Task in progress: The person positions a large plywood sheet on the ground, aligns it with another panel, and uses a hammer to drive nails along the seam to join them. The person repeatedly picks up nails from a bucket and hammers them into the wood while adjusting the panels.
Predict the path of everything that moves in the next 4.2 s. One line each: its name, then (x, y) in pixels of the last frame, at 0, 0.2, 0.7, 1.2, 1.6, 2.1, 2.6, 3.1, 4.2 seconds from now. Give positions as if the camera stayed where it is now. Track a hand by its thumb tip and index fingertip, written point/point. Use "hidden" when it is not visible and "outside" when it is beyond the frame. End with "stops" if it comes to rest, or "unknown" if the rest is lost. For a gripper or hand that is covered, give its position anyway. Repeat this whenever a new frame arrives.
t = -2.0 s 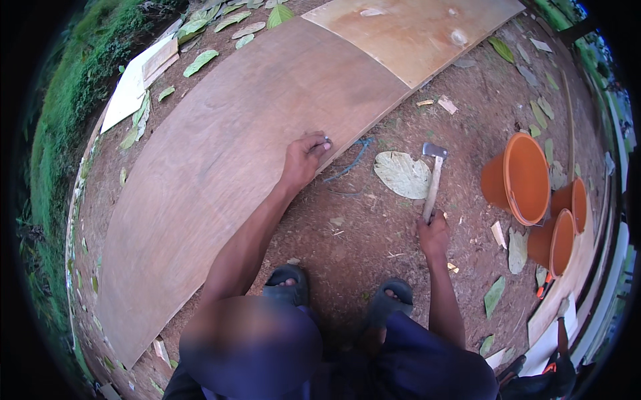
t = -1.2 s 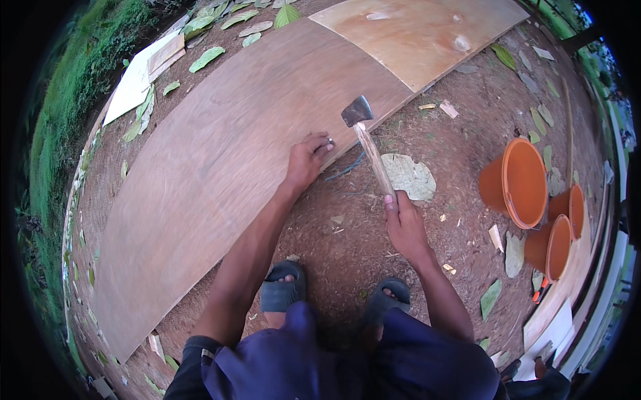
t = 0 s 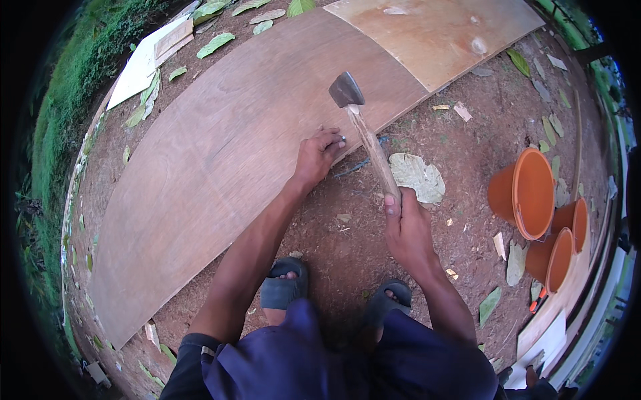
hatchet with wooden handle: (370, 143) (371, 156) (378, 155) (394, 146) (380, 143) (423, 123) (458, 130) (488, 175) (368, 169)
left hand: (343, 145)/(345, 139) (343, 144)/(346, 138) (305, 129)/(305, 107) (305, 135)/(302, 113) (305, 136)/(301, 112) (305, 134)/(303, 112) (307, 134)/(303, 112) (310, 133)/(306, 112) (309, 124)/(306, 105)
right hand: (390, 199)/(396, 199) (388, 203)/(395, 208) (397, 205)/(402, 208) (406, 210)/(408, 204) (402, 207)/(408, 205) (420, 194)/(422, 196) (418, 204)/(419, 206) (416, 208)/(418, 206) (390, 208)/(401, 213)

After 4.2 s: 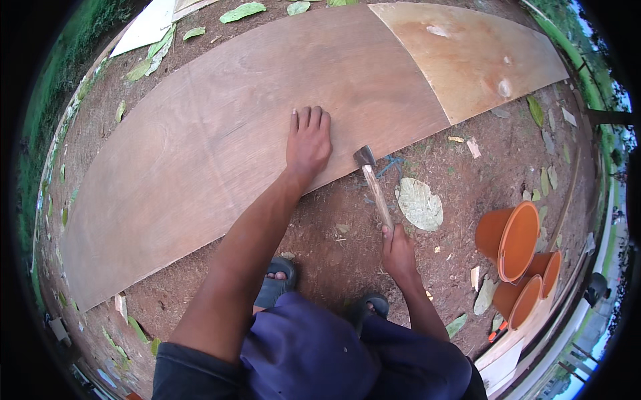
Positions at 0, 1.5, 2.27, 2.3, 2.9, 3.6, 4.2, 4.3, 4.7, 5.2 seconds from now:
hatchet with wooden handle: (375, 188) (388, 176) (382, 183) (385, 187) (381, 239) stops
large brown plywood sheet: (232, 132) (232, 132) (232, 132) (232, 132) (232, 132) (232, 132) (232, 132) (232, 132) (232, 132) (150, 170)
left hand: (324, 126)/(326, 106) (320, 135)/(321, 114) (321, 136)/(323, 117) (320, 136)/(323, 117) (321, 259)/(321, 247) (264, 301)/(264, 296) (207, 309)/(211, 303) (178, 303)/(183, 297) (128, 290)/(133, 283) (126, 283)/(120, 279)
right hand: (387, 229)/(395, 234) (390, 225)/(394, 228) (379, 226)/(384, 229) (379, 228)/(383, 231) (407, 268)/(417, 260) (483, 254)/(476, 245) (470, 253)/(460, 240) (466, 250)/(456, 238) (389, 266)/(389, 260) (346, 248)/(350, 248)

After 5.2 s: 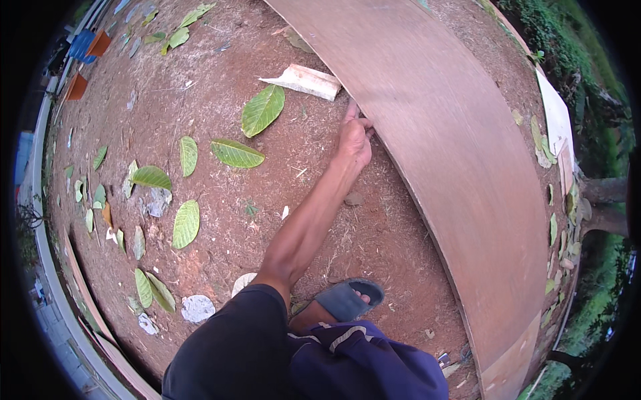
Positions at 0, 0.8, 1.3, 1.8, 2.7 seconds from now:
large brown plywood sheet: (451, 130) (441, 113) (450, 115) (452, 105) (448, 119)
left hand: (374, 123)/(359, 94) (367, 114)/(362, 102) (367, 156)/(368, 152) (359, 182)/(360, 178) (363, 168)/(361, 163)
right hand: (427, 355)/(423, 355) (438, 334)/(434, 335) (467, 278)/(457, 281) (460, 260)/(445, 258) (456, 252)/(442, 249)

